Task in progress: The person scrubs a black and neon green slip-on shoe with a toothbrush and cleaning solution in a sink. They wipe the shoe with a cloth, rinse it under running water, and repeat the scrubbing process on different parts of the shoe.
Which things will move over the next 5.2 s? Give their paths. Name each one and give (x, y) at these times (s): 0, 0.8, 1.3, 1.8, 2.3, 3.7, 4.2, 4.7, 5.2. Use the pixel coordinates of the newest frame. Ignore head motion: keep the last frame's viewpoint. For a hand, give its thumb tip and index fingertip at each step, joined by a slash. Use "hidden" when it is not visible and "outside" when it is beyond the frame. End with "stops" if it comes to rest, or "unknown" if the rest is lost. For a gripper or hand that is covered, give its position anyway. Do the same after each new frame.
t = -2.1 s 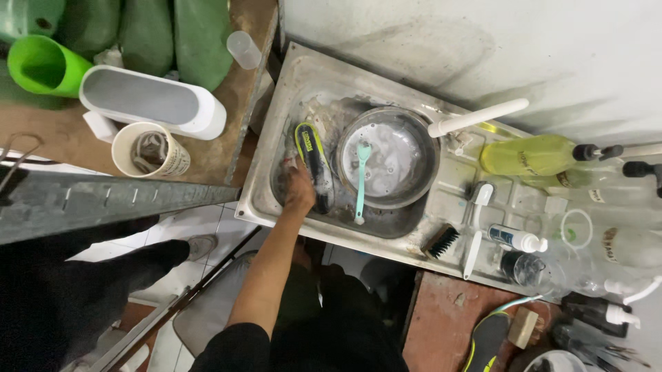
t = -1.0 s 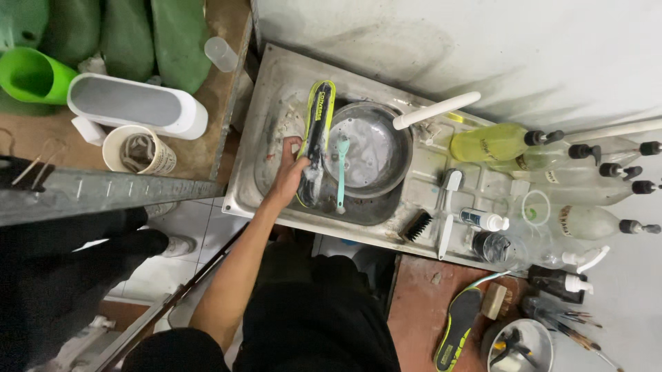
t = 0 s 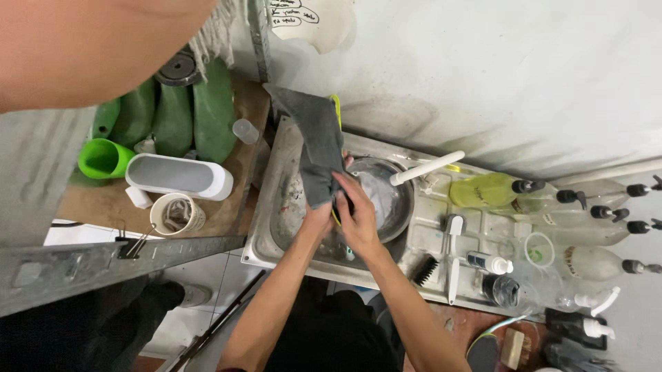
black and neon green insole: (336, 145) (333, 122) (367, 177) (360, 196) (358, 157) (383, 181) (360, 97) (372, 144) (387, 188)
gray cloth: (316, 139) (357, 208) (384, 167) (394, 132) (361, 100) (421, 160) (354, 163) (390, 221) (411, 217)
left hand: (322, 159)/(332, 136) (323, 123)/(326, 104) (366, 178)/(369, 157) (371, 180)/(375, 168) (355, 138)/(356, 123) (376, 184)/(388, 169) (348, 121)/(364, 101) (356, 141)/(387, 136) (375, 178)/(392, 167)
right hand: (341, 198)/(332, 178) (376, 224)/(374, 213) (390, 144)/(408, 110) (415, 55)/(416, 94) (363, 139)/(363, 117) (470, 68)/(440, 88) (357, 197)/(364, 169) (407, 195)/(391, 189) (431, 180)/(433, 168)

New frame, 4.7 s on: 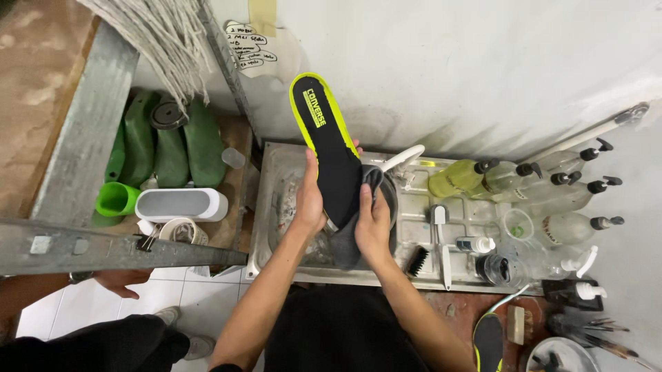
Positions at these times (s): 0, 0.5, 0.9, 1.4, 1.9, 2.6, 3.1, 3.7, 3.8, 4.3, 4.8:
black and neon green insole: (331, 150) (350, 184) (359, 207) (347, 186) (337, 174) (336, 154) (349, 206) (324, 192) (328, 196) (340, 194) (335, 197)
gray cloth: (360, 212) (381, 213) (390, 189) (395, 204) (381, 192) (387, 186) (393, 148) (389, 238) (392, 264) (434, 296) (435, 309)
left hand: (316, 149)/(344, 142) (336, 176)/(353, 167) (375, 199)/(376, 181) (293, 182)/(338, 176) (335, 187)/(335, 167) (315, 188)/(325, 147) (368, 198)/(380, 176) (319, 166)/(332, 163) (318, 168)/(338, 166) (327, 166)/(353, 167) (307, 167)/(340, 169)
right hand: (367, 187)/(358, 186) (392, 175)/(391, 164) (397, 158)/(392, 150) (423, 167)/(420, 164) (379, 187)/(374, 173) (412, 175)/(401, 152) (398, 164)/(393, 137) (409, 226)/(409, 211) (418, 245)/(414, 229) (441, 307)/(436, 287) (407, 274)/(411, 266)

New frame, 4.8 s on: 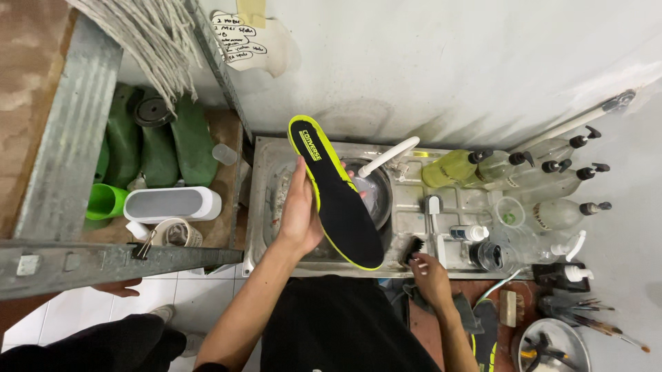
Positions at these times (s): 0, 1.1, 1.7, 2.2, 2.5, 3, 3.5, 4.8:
black and neon green insole: (336, 193) (280, 210) (305, 213) (335, 222) (339, 226) (330, 218) (312, 222) (325, 218)
mint green scrubbing brush: hidden (338, 192) (349, 202) (336, 184) (340, 171) (331, 183) (339, 192) (314, 179)
left hand: (306, 163)/(340, 164) (264, 161)/(286, 162) (303, 166)/(300, 156) (330, 176)/(321, 156) (324, 176)/(315, 158) (322, 172)/(317, 152) (308, 177)/(306, 160) (300, 160)/(305, 141)
right hand: (407, 264)/(410, 257) (353, 211)/(353, 209) (362, 232)/(357, 217) (342, 207)/(338, 185) (343, 200)/(339, 177) (341, 210)/(334, 187) (348, 209)/(344, 191) (326, 214)/(315, 198)

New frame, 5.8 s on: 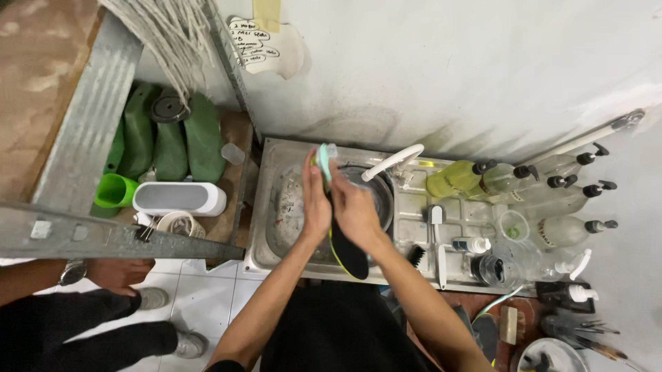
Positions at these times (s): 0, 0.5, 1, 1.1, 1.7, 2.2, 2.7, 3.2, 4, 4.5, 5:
black and neon green insole: (339, 222) (331, 221) (316, 221) (319, 218) (342, 198) (393, 186) (383, 235) (373, 226) (374, 214) (371, 230) (384, 210)
gray cloth: (457, 315) (457, 315) (457, 315) (457, 315) (451, 306) (441, 190) (447, 142) (414, 194) (392, 203) (452, 153) (420, 233)
mint green scrubbing brush: (326, 167) (318, 172) (361, 226) (363, 232) hidden hidden hidden hidden hidden hidden hidden
left hand: (313, 169)/(312, 151) (307, 164)/(306, 142) (292, 174)/(293, 156) (295, 168)/(297, 153) (319, 147)/(327, 131) (399, 152)/(405, 126) (394, 175)/(410, 160) (425, 208)/(423, 182) (372, 176)/(374, 154) (366, 177)/(383, 160) (395, 159)/(391, 156)
right hand: (334, 192)/(326, 171) (324, 192)/(320, 171) (346, 238)/(353, 223) (349, 238)/(356, 227) (458, 309)/(466, 318) (390, 254)/(412, 212) (395, 198)/(409, 143) (450, 147)/(436, 181) (385, 195)/(393, 163) (493, 126)/(462, 144) (443, 219)/(431, 228)

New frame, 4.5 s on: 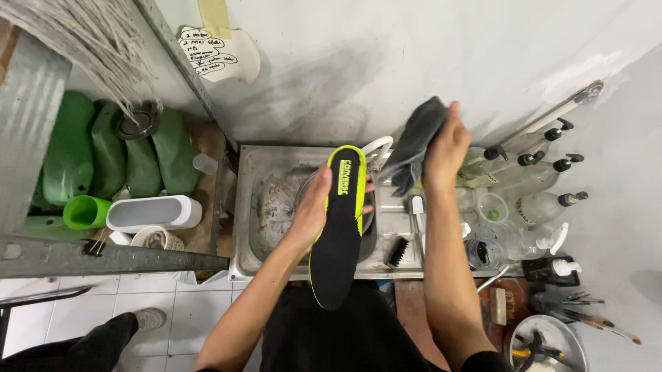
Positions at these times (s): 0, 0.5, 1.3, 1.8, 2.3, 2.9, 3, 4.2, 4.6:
black and neon green insole: (339, 227) (347, 206) (429, 287) outside outside hidden hidden hidden hidden
black and neon green insole: (478, 337) (478, 337) (478, 337) (478, 337) (483, 334) (322, 262) (291, 249) (291, 217) (290, 224)
gray cloth: (414, 145) (397, 227) (409, 264) (414, 282) stops
small white foam pump bottle: (453, 230) (453, 230) (453, 230) (453, 230) (453, 230) (453, 230) (453, 230) (335, 164) (326, 174)
left hand: (326, 175)/(344, 158) (345, 155)/(349, 153) (442, 247)/(445, 236) (460, 362)/(462, 342) (407, 272)/(409, 267) (317, 247)/(333, 257) (281, 238)/(300, 239) (273, 212)/(296, 205) (267, 222)/(295, 213)
right hand: (446, 114)/(422, 135) (412, 210)/(403, 220) (418, 332)/(414, 321) outside (461, 348)/(500, 356) (368, 255)/(372, 222) (411, 217)/(457, 204) (330, 188)/(309, 163) (321, 193)/(300, 179)

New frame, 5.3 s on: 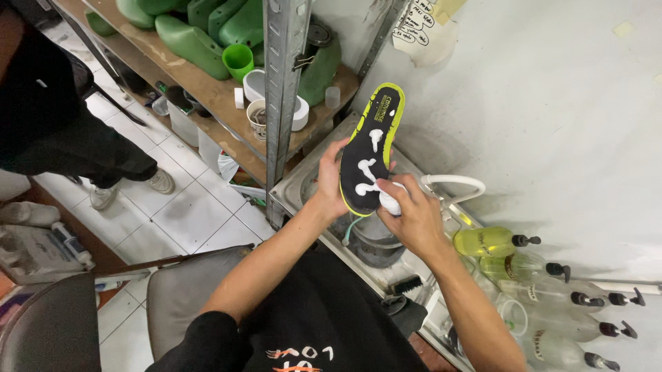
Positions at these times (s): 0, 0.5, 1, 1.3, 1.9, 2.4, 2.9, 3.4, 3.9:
black and neon green insole: (370, 151) (371, 195) (343, 181) (337, 180) (331, 181) (333, 187) stops
mint green scrubbing brush: (350, 227) (350, 227) (350, 227) (350, 227) (366, 214) (344, 179) (341, 173) (339, 175) (337, 183)
small white foam pump bottle: (389, 200) (429, 179) (445, 259) (443, 259) (436, 252) stops
left hand: (360, 141)/(384, 146) (367, 176)/(384, 184) (337, 173)/(345, 170) (332, 168)/(329, 162) (324, 211)/(325, 201) (322, 208)/(324, 203) (322, 210)/(328, 203) (319, 218)/(325, 206) (318, 216)/(325, 204)
right hand: (386, 204)/(377, 185) (424, 188)/(438, 163) (436, 239)/(459, 245) (436, 244)/(465, 247) (361, 224)/(369, 219) (345, 185)/(349, 176) (339, 182)/(347, 165) (340, 187)/(346, 169) (338, 195)/(342, 183)

